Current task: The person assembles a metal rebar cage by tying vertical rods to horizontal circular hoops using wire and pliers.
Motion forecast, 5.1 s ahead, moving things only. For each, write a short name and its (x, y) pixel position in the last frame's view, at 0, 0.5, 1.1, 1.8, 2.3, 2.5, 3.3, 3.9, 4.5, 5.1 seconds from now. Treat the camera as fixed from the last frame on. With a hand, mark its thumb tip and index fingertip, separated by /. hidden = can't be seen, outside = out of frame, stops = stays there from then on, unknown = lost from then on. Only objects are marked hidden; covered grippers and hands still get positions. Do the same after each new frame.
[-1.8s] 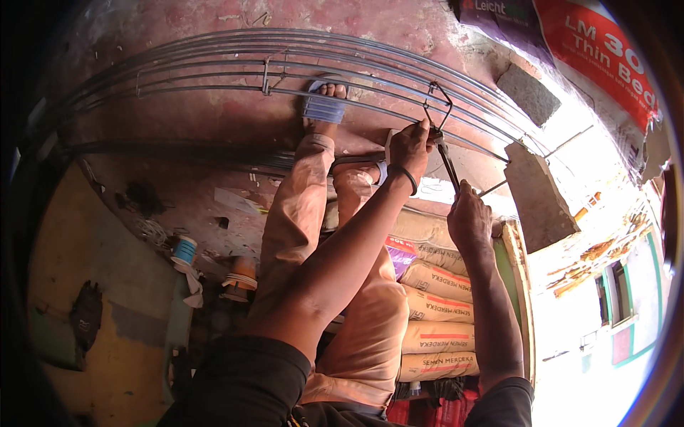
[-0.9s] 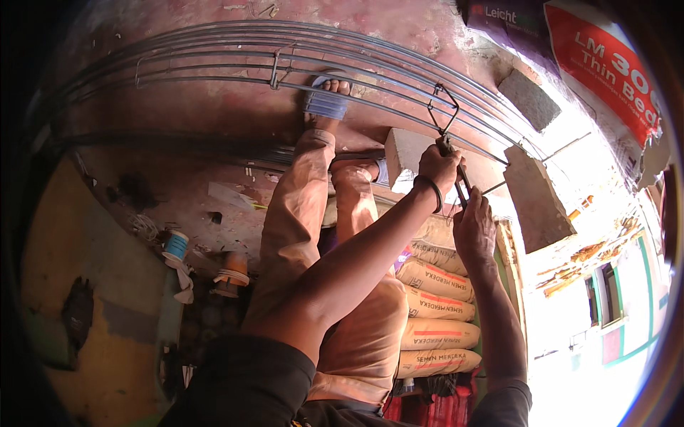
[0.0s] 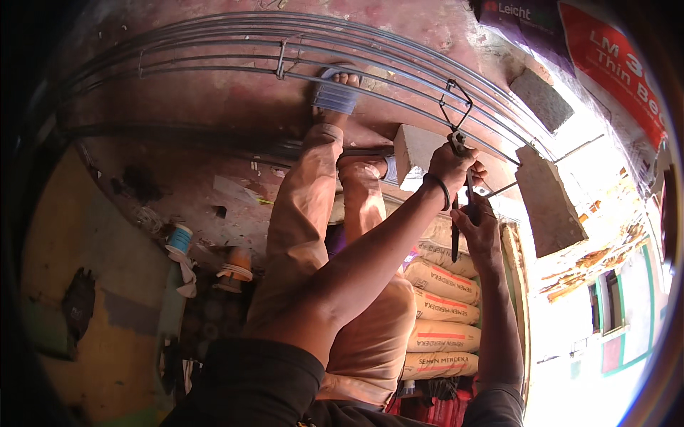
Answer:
long-handled black pincer pliers: (464, 187) (478, 166) (465, 183) (476, 174) (475, 170) (482, 176) (482, 172) (470, 178) (479, 178) (491, 175)
left hand: (477, 148)/(473, 153) (476, 144)/(473, 143) (474, 154)/(463, 156) (473, 154)/(474, 151) (474, 164)/(468, 159) (469, 157)/(472, 157) (477, 159)/(469, 157) (470, 163)/(460, 150) (479, 169)/(467, 160) (493, 153)/(478, 158)
right hand: (457, 214)/(461, 198) (491, 189)/(494, 179) (453, 204)/(447, 203) (483, 208)/(493, 178) (480, 210)/(493, 175) (487, 211)/(500, 177) (487, 190)/(487, 189) (458, 200)/(457, 206) (470, 198)/(472, 201) (498, 212)/(514, 178)

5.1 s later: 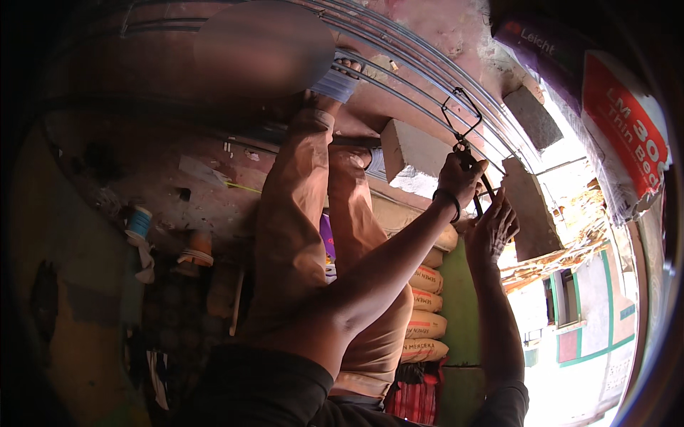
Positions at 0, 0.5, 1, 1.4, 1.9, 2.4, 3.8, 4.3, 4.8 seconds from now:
long-handled black pincer pliers: (478, 179) (475, 178) (471, 183) (459, 199) (426, 222) (427, 246) (486, 207) stops
short piece of tie wire: hidden hidden hidden hidden hidden hidden (450, 185) (492, 157) (476, 110)
left hand: (487, 162)/(471, 164) (478, 162)/(461, 160) (476, 154)/(471, 159) (474, 158)/(467, 163) (424, 194)/(409, 179) (397, 235)/(400, 209) (462, 183)/(467, 168) (484, 138)/(474, 131) (462, 142)/(454, 128)
right hand: (484, 216)/(505, 188) (479, 204)/(482, 197) (463, 216)/(490, 197) (448, 218)/(438, 211) (408, 231)/(389, 227) (385, 261)/(375, 256) (466, 191)/(454, 179) (500, 176)/(497, 163) (490, 106)/(481, 105)

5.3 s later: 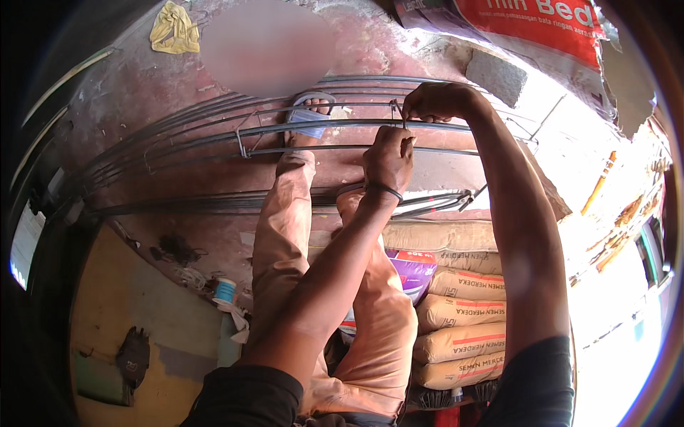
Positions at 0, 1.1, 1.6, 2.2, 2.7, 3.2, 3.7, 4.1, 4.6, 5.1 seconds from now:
long-handled black pincer pliers: (438, 203) (438, 203) (438, 203) (438, 203) (438, 203) (438, 203) (438, 203) (436, 208) (437, 206) (435, 139)
left hand: (410, 138)/(405, 135) (391, 113)/(387, 109) (388, 122)/(396, 113) (387, 127)/(393, 118) (402, 121)/(398, 119) (400, 130)/(410, 121) (403, 124)/(407, 123) (394, 162)/(393, 140) (401, 194)/(394, 179) (439, 163)/(431, 142)
right hand: (417, 115)/(411, 119) (412, 117)/(414, 116) (411, 115)/(413, 114) (411, 114)/(413, 112) (405, 141)/(406, 131) (406, 121)/(410, 120) (428, 133)/(436, 133) (468, 202)/(459, 202) (429, 199)/(449, 200) (464, 162)/(463, 156)

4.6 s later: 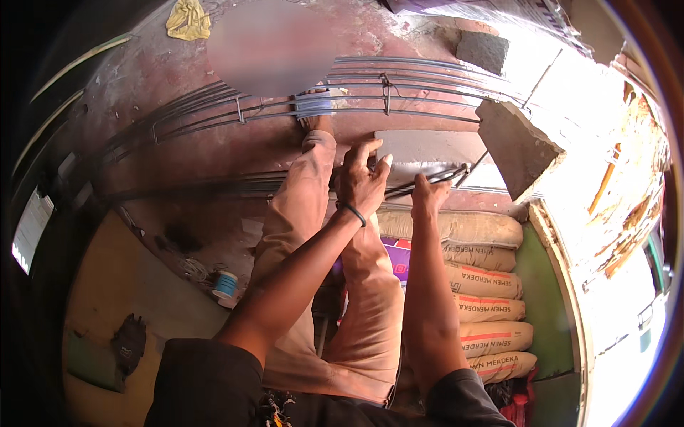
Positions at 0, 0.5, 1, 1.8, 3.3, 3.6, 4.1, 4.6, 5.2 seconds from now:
long-handled black pincer pliers: (430, 181) (404, 80) (425, 66) (414, 80) (414, 62) (415, 74) (411, 102) (411, 72) (403, 81)
left hand: (386, 155)/(378, 142) (419, 118)/(413, 104) (443, 118)/(430, 95) (424, 64)/(434, 68) (423, 56)/(436, 60) (428, 57)/(443, 78) (417, 71)/(431, 91) (420, 53)/(436, 65) (416, 62)/(434, 77)
right hand: (422, 175)/(443, 178) (438, 107)/(440, 106) (463, 75)/(429, 48) (470, 91)/(437, 58) (476, 57)/(439, 38) (475, 71)/(467, 67) (449, 114)/(468, 121) (482, 71)/(443, 52) (433, 91)/(448, 95)

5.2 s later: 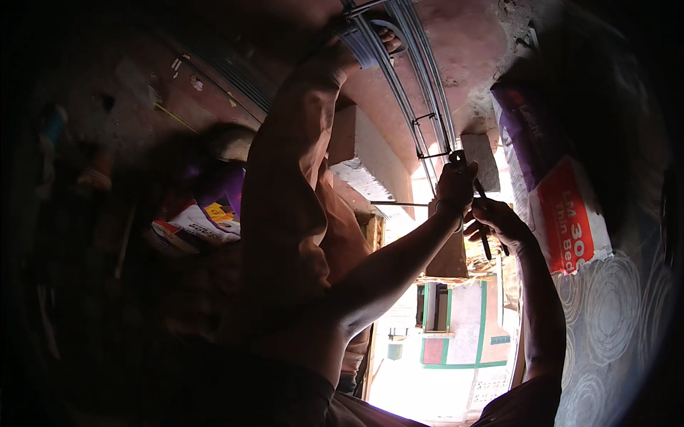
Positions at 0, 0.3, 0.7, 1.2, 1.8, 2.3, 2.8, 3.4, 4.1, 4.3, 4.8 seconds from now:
long-handled black pincer pliers: (478, 201) (484, 205) (467, 201) (457, 188) (475, 194) (477, 192) (479, 186) (479, 198) (478, 196) (484, 189) (491, 175)
left hand: (476, 163)/(464, 169) (481, 172)/(461, 175) (475, 177)/(459, 172) (469, 178)/(450, 166) (473, 158)/(468, 161) (479, 167)/(468, 167) (479, 171)/(474, 175) (482, 166)/(475, 175) (485, 165)/(477, 173) (484, 158)/(477, 172) (486, 163)/(487, 170)
right hand: (473, 213)/(468, 211) (491, 205)/(474, 210) (463, 207)/(458, 210) (455, 201)/(453, 199) (483, 222)/(493, 193) (484, 215)/(482, 218) (494, 211)/(494, 196) (482, 219)/(490, 206) (480, 214)/(485, 224) (495, 222)/(505, 188) (515, 186)/(521, 161)

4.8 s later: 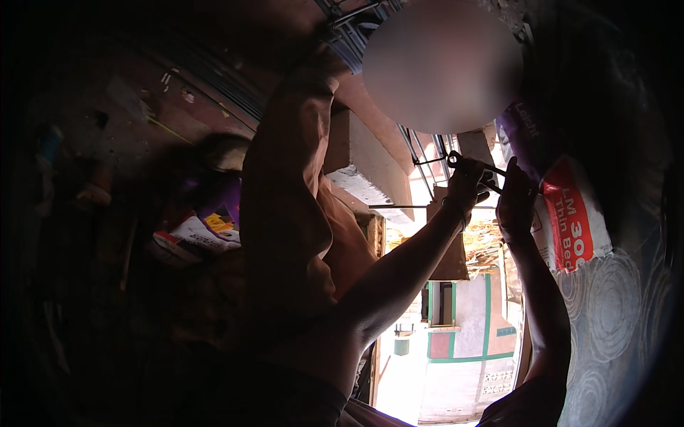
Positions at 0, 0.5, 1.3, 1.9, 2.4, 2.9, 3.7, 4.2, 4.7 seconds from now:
long-handled black pincer pliers: (486, 174) (472, 193) (455, 214) (344, 287) (363, 387) outside (355, 364) (405, 280) (389, 209)
long steel rebar cage: (358, 45) (358, 45) (358, 45) (358, 45) (358, 45) (358, 45) (358, 45) (358, 45) (386, 75)
left hand: (481, 162)/(482, 169) (477, 165)/(472, 173) (464, 174)/(464, 185) (347, 242)/(335, 220) (375, 391)/(368, 384) outside (449, 370)/(450, 353) (405, 217)/(394, 201) (436, 168)/(436, 159)
right hand: (511, 184)/(516, 159) (464, 214)/(470, 223) (457, 239)/(445, 245) (342, 328)/(347, 325) (351, 373)/(362, 374) (338, 414)/(348, 416) (343, 367)/(347, 352) (399, 274)/(396, 270) (379, 204)/(369, 206)

